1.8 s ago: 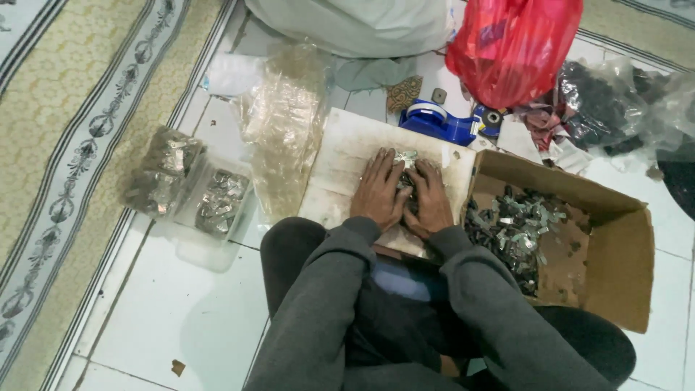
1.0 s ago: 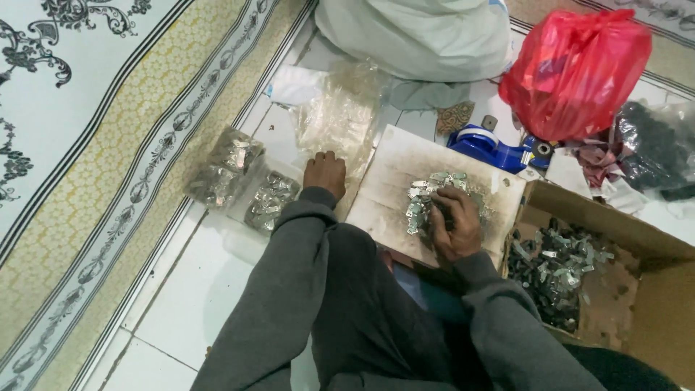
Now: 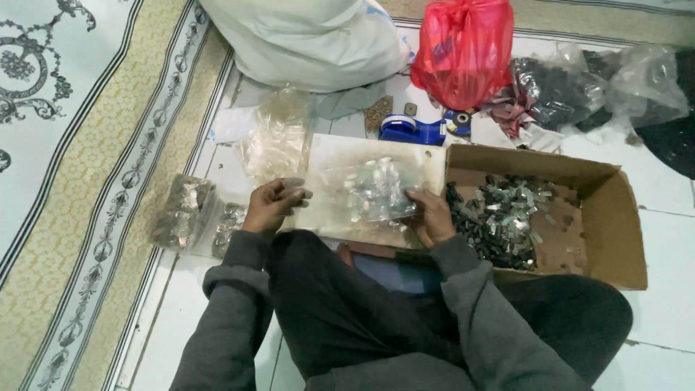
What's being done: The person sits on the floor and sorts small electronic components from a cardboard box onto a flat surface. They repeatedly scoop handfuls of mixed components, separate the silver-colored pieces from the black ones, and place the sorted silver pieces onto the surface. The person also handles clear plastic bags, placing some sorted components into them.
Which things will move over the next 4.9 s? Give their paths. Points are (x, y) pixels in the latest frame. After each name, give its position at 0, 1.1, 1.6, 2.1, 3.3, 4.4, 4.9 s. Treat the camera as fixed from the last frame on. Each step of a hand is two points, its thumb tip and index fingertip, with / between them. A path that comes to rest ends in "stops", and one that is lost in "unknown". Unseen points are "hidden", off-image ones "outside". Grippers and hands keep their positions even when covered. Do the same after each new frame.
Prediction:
small clear plastic bag: (364, 193) (352, 200) (349, 204) (338, 197) (322, 194) stops
bunch of small silver metal pieces: (378, 189) (378, 189) (378, 189) (378, 189) (381, 186) (388, 188) (392, 188)
left hand: (303, 194)/(301, 181) (365, 194)/(343, 198) (337, 194)/(334, 196) (329, 198)/(342, 195) (357, 195)/(362, 177) (367, 198)/(369, 181) (367, 201)/(369, 180)
right hand: (408, 190)/(407, 190) (369, 206)/(368, 205) (369, 195)/(366, 203) (366, 200)/(366, 198) (378, 189)/(382, 176) (415, 146)/(418, 164) (434, 148)/(431, 162)

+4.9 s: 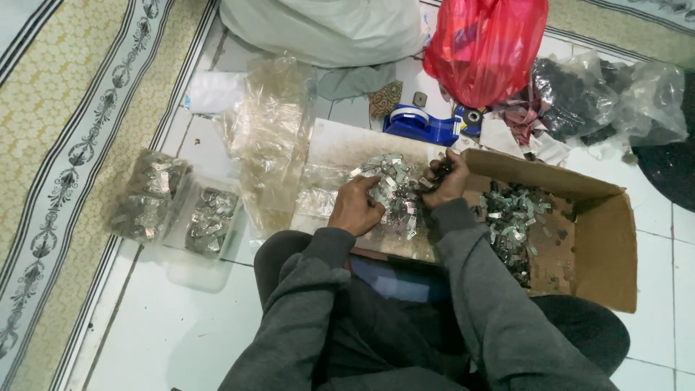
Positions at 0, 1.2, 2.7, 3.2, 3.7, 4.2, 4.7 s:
small clear plastic bag: (325, 192) (325, 192) (325, 191) (320, 191) (334, 142) (368, 146) (339, 169)
bunch of small silver metal pieces: (400, 189) (388, 183) (390, 185) (389, 202) (389, 202) (389, 202) (399, 193)
left hand: (376, 204)/(379, 180) (382, 207)/(381, 176) (380, 203)/(379, 170) (364, 184)/(372, 173) (310, 109)/(317, 100) (351, 147)/(360, 128) (391, 183)/(402, 162)
right hand: (450, 149)/(445, 164) (405, 155)/(407, 174) (392, 194)/(391, 184) (396, 181)/(390, 178) (351, 121)/(357, 131) (387, 136)/(386, 144) (373, 212)/(406, 169)

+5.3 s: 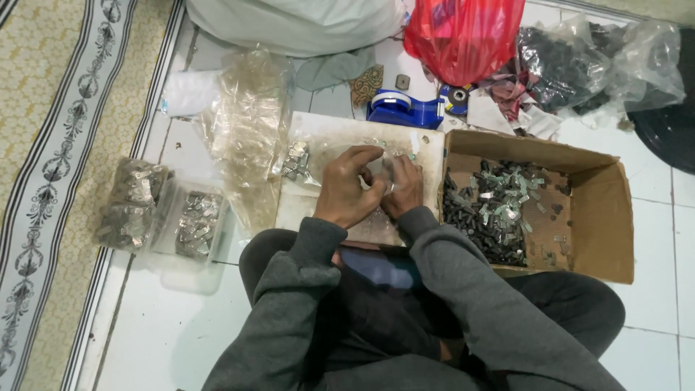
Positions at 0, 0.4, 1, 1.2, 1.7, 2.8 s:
bunch of small silver metal pieces: (388, 182) (393, 184) (407, 181) (424, 172) (403, 176) (394, 186)
left hand: (375, 176)/(381, 153) (369, 182)/(378, 161) (374, 192)/(380, 161) (379, 191)/(386, 156) stops
right hand: (375, 174)/(384, 169) (393, 164)/(394, 167) (432, 131)/(427, 154) (456, 118)/(452, 144) (430, 136)/(416, 160) (425, 165)/(403, 155)

